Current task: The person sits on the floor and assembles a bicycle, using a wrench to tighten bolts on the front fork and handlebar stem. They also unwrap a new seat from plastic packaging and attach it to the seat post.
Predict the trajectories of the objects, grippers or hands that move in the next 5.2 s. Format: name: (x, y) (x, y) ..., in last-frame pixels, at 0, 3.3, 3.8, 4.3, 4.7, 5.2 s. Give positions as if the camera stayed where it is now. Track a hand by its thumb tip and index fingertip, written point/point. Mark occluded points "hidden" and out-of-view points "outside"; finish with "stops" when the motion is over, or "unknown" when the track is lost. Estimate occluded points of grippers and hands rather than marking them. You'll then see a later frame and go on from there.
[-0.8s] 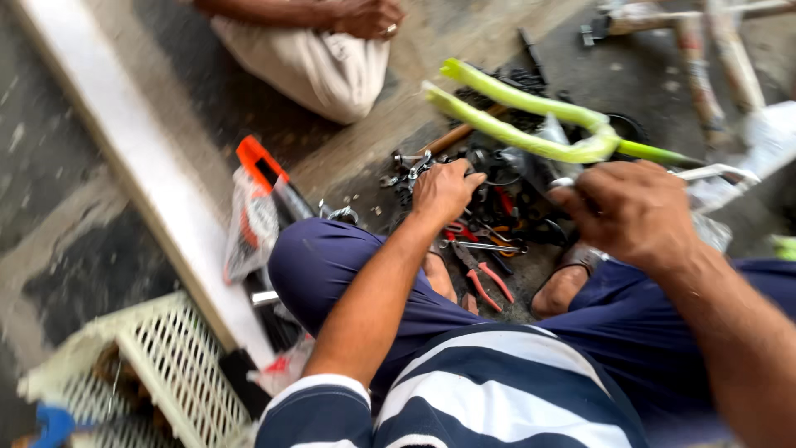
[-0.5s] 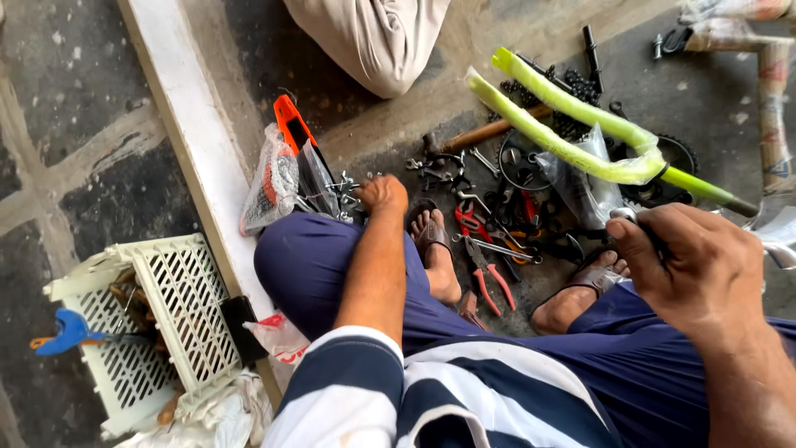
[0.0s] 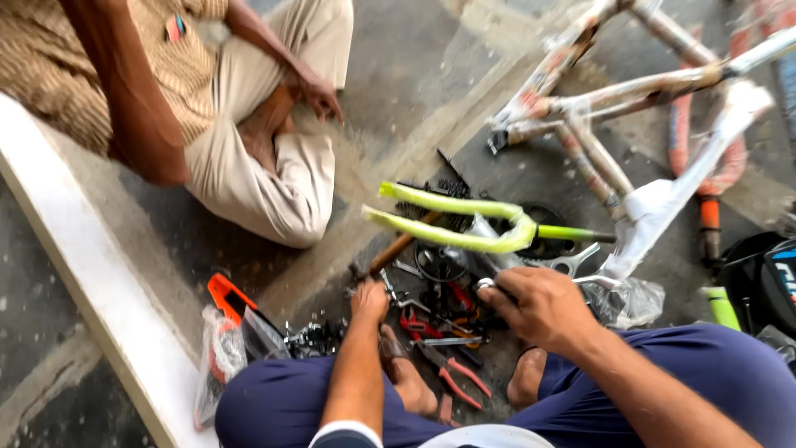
silver offset ring spanner: (547, 281) hidden (741, 283) (625, 283) (522, 282) (476, 318)
black caliper brake with silver bolt: hidden hidden hidden (227, 330) (273, 294) (423, 294)
left hand: (390, 291)/(383, 279) (353, 318)/(344, 313) (324, 349)/(318, 337) (227, 342)/(218, 334) (241, 294)/(252, 273) (374, 313)/(415, 270)

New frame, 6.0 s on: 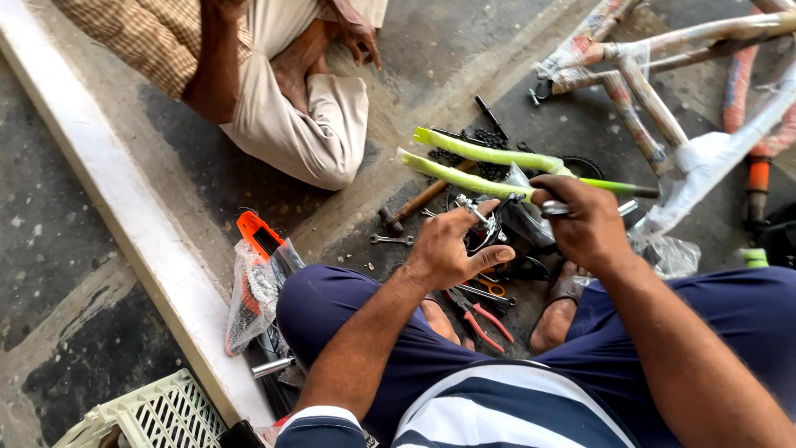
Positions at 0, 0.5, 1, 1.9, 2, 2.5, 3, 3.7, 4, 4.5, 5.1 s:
silver offset ring spanner: (585, 209) (589, 220) (578, 223) (570, 216) (575, 219) (568, 224) (510, 244) hidden hidden hidden hidden
black caliper brake with silver bolt: (495, 218) (502, 227) (498, 230) (491, 233) (489, 233) (487, 231) (445, 194) (398, 163) (414, 170) (415, 173) (430, 182)
red-handled pliers: (475, 315) (475, 315) (475, 315) (475, 315) (475, 315) (475, 315) (475, 315) (461, 301) (466, 296) (466, 285) (535, 191)
left hand: (509, 257)/(491, 200) (518, 267)/(494, 211) (513, 269)/(495, 217) (511, 268)/(492, 218) (508, 265)/(490, 218) (503, 262)/(485, 216) (459, 209)/(448, 173) (360, 157)/(406, 142) (390, 167)/(423, 150) (418, 179)/(431, 157) (426, 180)/(440, 165)
right hand: (536, 196)/(535, 185) (528, 217)/(526, 197) (519, 212)/(531, 210) (518, 206)/(530, 218) (519, 207)/(529, 214) (513, 212)/(523, 211) (501, 250)/(492, 244) (474, 326)/(469, 321) (473, 319)/(477, 322) (476, 298)/(486, 285) (516, 211)/(515, 203)

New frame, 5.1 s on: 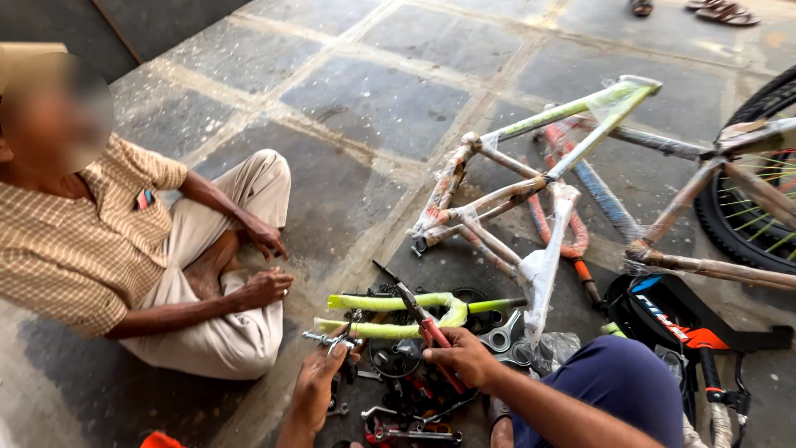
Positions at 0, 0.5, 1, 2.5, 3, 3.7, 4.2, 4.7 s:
black caliper brake with silver bolt: (345, 346) (351, 351) (367, 344) (359, 328) (383, 336) (377, 343) stops
red-handled pliers: (432, 333) (436, 342) (433, 343) (424, 420) (416, 424) (416, 424) (429, 428) outside
left hand: (340, 345)/(351, 329) (351, 359)/(360, 342) (369, 349)/(368, 363) (324, 334)/(361, 324) (336, 326)/(353, 329) (396, 361)/(381, 324) (400, 358)/(382, 326) (394, 350)/(379, 325)
right hand: (425, 353)/(422, 346) (438, 362)/(438, 353) (449, 368)/(438, 354) (414, 413)/(421, 395) (415, 339)/(409, 324) (414, 360)/(418, 358) (444, 423)/(444, 419) (437, 431)/(438, 422)

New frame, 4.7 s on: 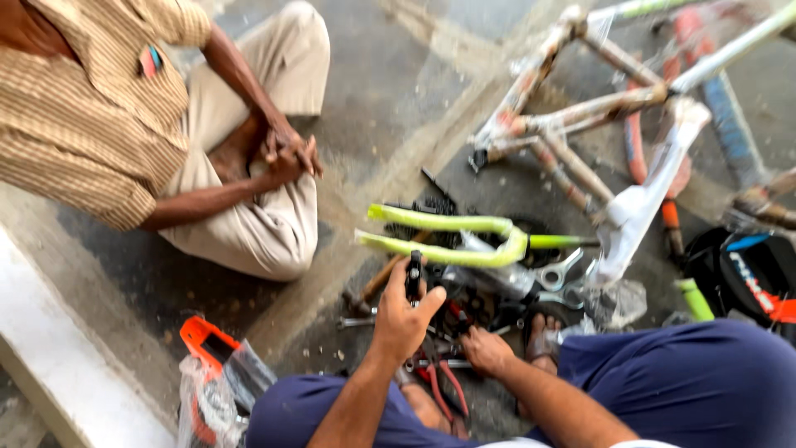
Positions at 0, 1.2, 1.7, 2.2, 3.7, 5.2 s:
silver offset ring spanner: hidden (499, 309) (519, 313) (511, 314) (524, 320) (540, 270)
black caliper brake with silver bolt: (415, 276) (445, 286) (458, 292) (461, 323) (455, 311) (442, 292)
left hand: (440, 291)/(424, 260) (452, 314)/(443, 259) (443, 320)/(465, 288) (466, 352)/(474, 295) (441, 296)/(461, 290) (447, 300)/(447, 280)
right hand: (463, 356)/(465, 348) (464, 296)/(458, 309) (481, 330)/(480, 322) (471, 335)/(465, 322) (470, 338)/(465, 297) (518, 294)/(511, 305)

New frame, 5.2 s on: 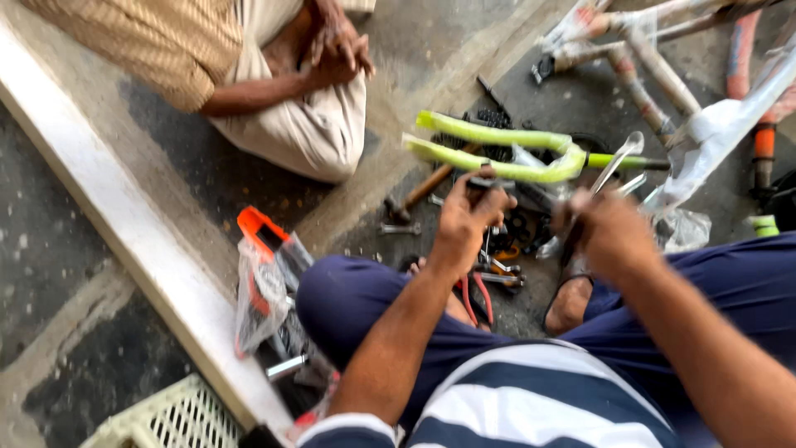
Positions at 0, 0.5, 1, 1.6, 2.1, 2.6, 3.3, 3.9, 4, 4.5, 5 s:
silver offset ring spanner: (603, 178) (587, 200) (708, 121) (594, 167) (597, 160) (573, 203) (568, 219) (557, 225) (566, 207) (563, 172) (581, 170)
black caliper brake with silver bolt: (490, 190) (503, 197) (499, 201) (495, 205) (496, 199) (487, 202) (492, 208) (489, 205) (491, 208) stops
left hand: (494, 197)/(496, 180) (511, 213)/(505, 182) (511, 218)/(503, 187) (509, 217)/(502, 185) (507, 216)/(500, 185) (480, 190)/(493, 184) (497, 198)/(499, 188) (493, 195)/(496, 189) (494, 196)/(495, 189) (502, 197)/(502, 196) (500, 199)/(505, 198)
right hand: (572, 204)/(563, 216) (592, 208)/(579, 200) (615, 198)/(601, 199) (589, 207)/(578, 205) (584, 210)/(574, 187) (534, 225)/(531, 218) (513, 223)/(524, 230) (509, 223)/(515, 236) (512, 224)/(528, 230) (524, 222)/(529, 214) (518, 225)/(532, 218)

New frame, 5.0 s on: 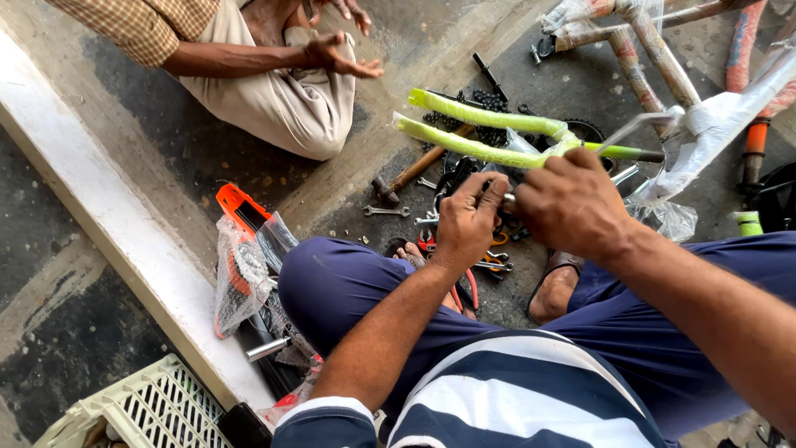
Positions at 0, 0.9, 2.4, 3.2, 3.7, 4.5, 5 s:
silver offset ring spanner: (591, 154) (569, 181) (560, 179) (588, 155) (588, 156) (589, 190) (564, 199)
black caliper brake with silver bolt: (493, 193) (477, 167) (484, 179) (483, 171) (482, 173) (496, 193) (464, 185)
left hand: (503, 181)/(507, 180) (498, 167)/(503, 163) (486, 166)/(494, 168) (505, 166)/(505, 165) (507, 170)/(505, 167) (514, 181)/(511, 179) (452, 142)/(479, 159)
right hand: (519, 209)/(534, 203) (511, 188)/(517, 189) (499, 185)/(505, 194) (513, 196)/(532, 191) (516, 203)/(531, 198) (510, 209)/(533, 214) (521, 190)/(515, 175)

